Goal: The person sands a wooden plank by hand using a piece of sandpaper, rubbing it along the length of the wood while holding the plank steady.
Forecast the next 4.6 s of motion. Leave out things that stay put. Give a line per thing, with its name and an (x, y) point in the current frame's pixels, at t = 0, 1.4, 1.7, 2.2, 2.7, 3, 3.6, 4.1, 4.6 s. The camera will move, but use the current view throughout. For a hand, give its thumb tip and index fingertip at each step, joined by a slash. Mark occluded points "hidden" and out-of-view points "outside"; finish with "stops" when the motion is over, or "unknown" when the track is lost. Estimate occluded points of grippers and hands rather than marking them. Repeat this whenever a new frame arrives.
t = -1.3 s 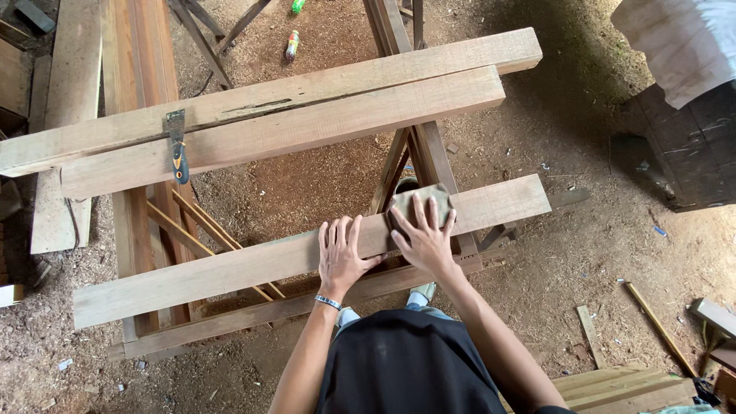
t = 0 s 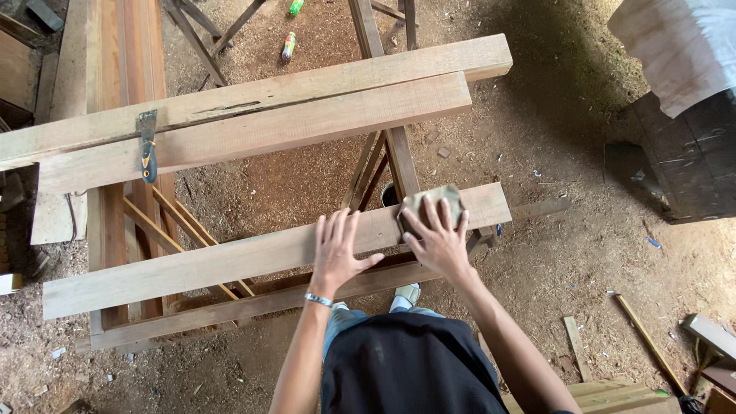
folded piece of sandpaper: (431, 212) (473, 198) (488, 194) (485, 201) (471, 201) (456, 209) (454, 207) (443, 204) (438, 204)
left hand: (385, 259)/(355, 209) (402, 249)/(372, 204) stops
right hand: (404, 236)/(404, 208) (436, 217)/(442, 189) (456, 209)/(464, 183) (453, 217)/(461, 190) (441, 221)/(447, 193) (427, 231)/(431, 202) (426, 232)/(428, 202) (416, 227)/(420, 198) (413, 227)/(417, 198)

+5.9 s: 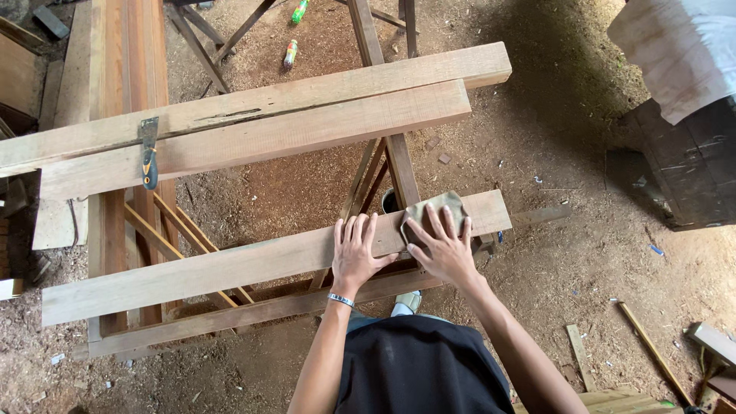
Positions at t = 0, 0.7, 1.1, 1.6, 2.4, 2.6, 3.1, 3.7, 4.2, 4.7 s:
folded piece of sandpaper: (435, 217) (428, 213) (418, 220) (404, 224) (387, 217) (373, 224) (354, 220) (335, 229) (338, 230) (331, 230)
left hand: (399, 257)/(372, 212) (394, 258)/(371, 214) (392, 261)/(367, 208) (381, 266)/(369, 212) (330, 246)/(313, 222) (314, 262)/(286, 226) (303, 274)/(278, 229) (297, 275)/(277, 229) stops
right hand: (409, 247)/(409, 217) (399, 240)/(401, 210) (394, 249)/(392, 220) (381, 253)/(378, 225) (364, 244)/(359, 218) (355, 252)/(349, 227) (333, 244)/(333, 219) (314, 252)/(315, 226) (316, 250)/(318, 224) (309, 253)/(310, 227)

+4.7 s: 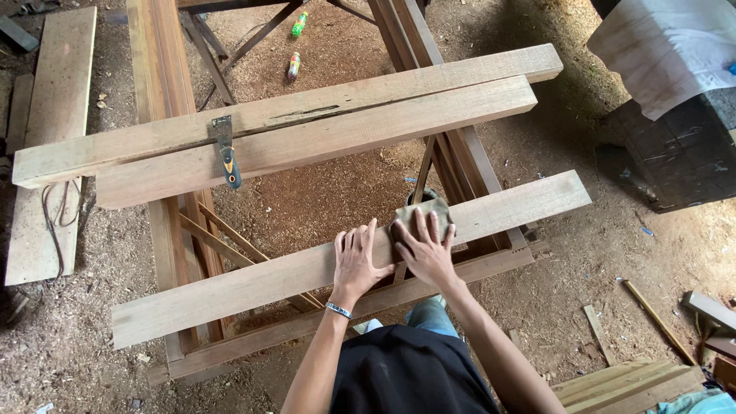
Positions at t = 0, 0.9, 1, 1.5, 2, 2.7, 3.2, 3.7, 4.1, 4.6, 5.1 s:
folded piece of sandpaper: (422, 222) (422, 224) (415, 222) (406, 231) (398, 233) (396, 242) (390, 236) (379, 240) (393, 245) (387, 255) (361, 252)
left hand: (396, 272)/(371, 218) (398, 270)/(369, 222) (398, 269)/(370, 221) (396, 263)/(373, 224) (416, 259)/(401, 227) (418, 244)/(401, 222) (420, 234)/(387, 213) (410, 235)/(372, 218) (414, 246)/(394, 223) (415, 260)/(394, 234) (388, 253)/(367, 227)
right hand: (401, 246)/(398, 220) (401, 251)/(399, 224) (393, 250)/(391, 222) (391, 264)/(384, 232) (423, 254)/(410, 233) (439, 207)/(439, 190) (439, 217)/(435, 207) (440, 219)/(435, 210) (441, 218)/(438, 209) (433, 222)/(432, 209) (394, 241)/(394, 218)

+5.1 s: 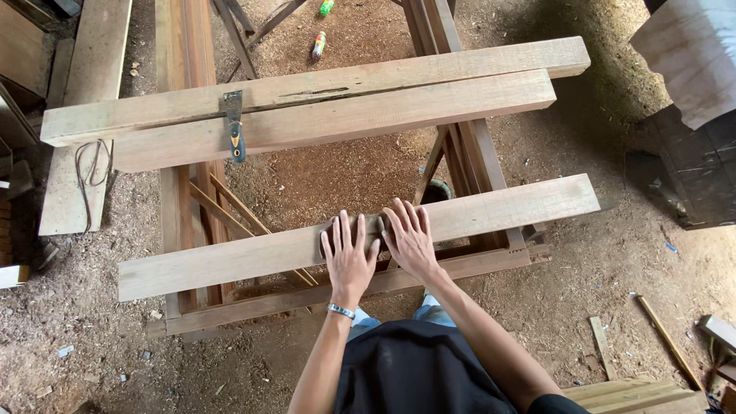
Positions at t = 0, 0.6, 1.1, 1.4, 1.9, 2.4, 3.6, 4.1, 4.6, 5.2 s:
folded piece of sandpaper: (351, 237) (339, 238) (313, 237) (316, 248) (319, 244) (299, 240) (305, 244) (275, 247) (227, 251) (219, 250)
left hand: (378, 241)/(360, 213) (362, 243)/(342, 217) (339, 234)/(317, 211) (340, 255)/(322, 230) (344, 252)/(328, 223) (321, 244)/(302, 219) (330, 248)/(310, 222) (300, 247)/(279, 222) (256, 250)/(227, 230) (248, 251)/(220, 229)
right hand: (386, 230)/(388, 207) (386, 231)/(388, 206) (386, 232)/(388, 207) (385, 233)/(388, 208) (383, 231)/(388, 208) (386, 231)/(394, 209) (386, 231)/(394, 207) (333, 242)/(340, 219) (327, 244)/(332, 221) (324, 243)/(330, 221)

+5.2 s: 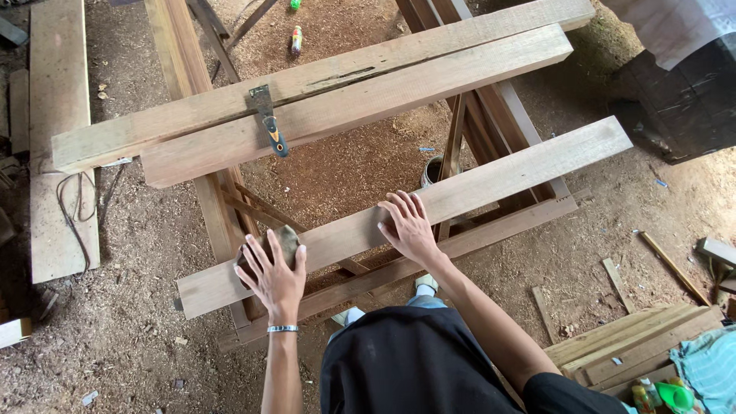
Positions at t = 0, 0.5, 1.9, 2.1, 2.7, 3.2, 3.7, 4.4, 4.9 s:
folded piece of sandpaper: (270, 251) (258, 264) (239, 268) (252, 272) (251, 265) (241, 255) (231, 249) (223, 252) (220, 251)
left hand: (301, 247)/(266, 229) (289, 261)/(253, 244) (266, 265)/(235, 249) (280, 275)/(254, 252) (282, 265)/(257, 241) (271, 251)/(243, 230) (257, 242)/(226, 227) (245, 242)/(219, 226) (244, 245)/(217, 229)
right hand: (381, 224)/(383, 201) (369, 231)/(371, 208) (327, 258)/(326, 237) (322, 255)/(321, 235) (327, 248)/(324, 226) (324, 244)/(322, 223) stops

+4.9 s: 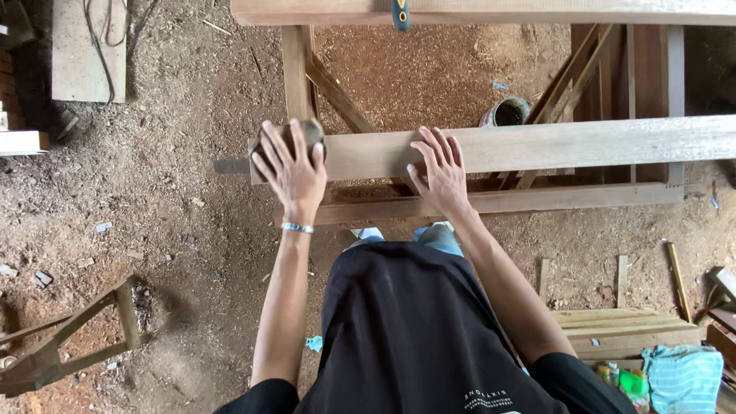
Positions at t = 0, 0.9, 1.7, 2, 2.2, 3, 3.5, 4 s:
folded piece of sandpaper: (290, 144) (323, 153) (298, 164) (286, 152) (320, 161) (365, 170) (440, 165) (482, 156)
left hand: (318, 144)/(291, 116) (351, 160)/(330, 127) (326, 171)/(307, 140) (316, 151)/(291, 124) (347, 164)/(327, 133) (389, 178)/(372, 147) (467, 172)/(453, 141) (503, 162)/(494, 129)
right hand: (411, 166)/(416, 142) (410, 166)/(415, 142) (407, 168)/(412, 144) (409, 168)/(414, 145) (410, 169)/(415, 144) (440, 171)/(451, 143) (526, 143)/(540, 120) (528, 149)/(538, 125)

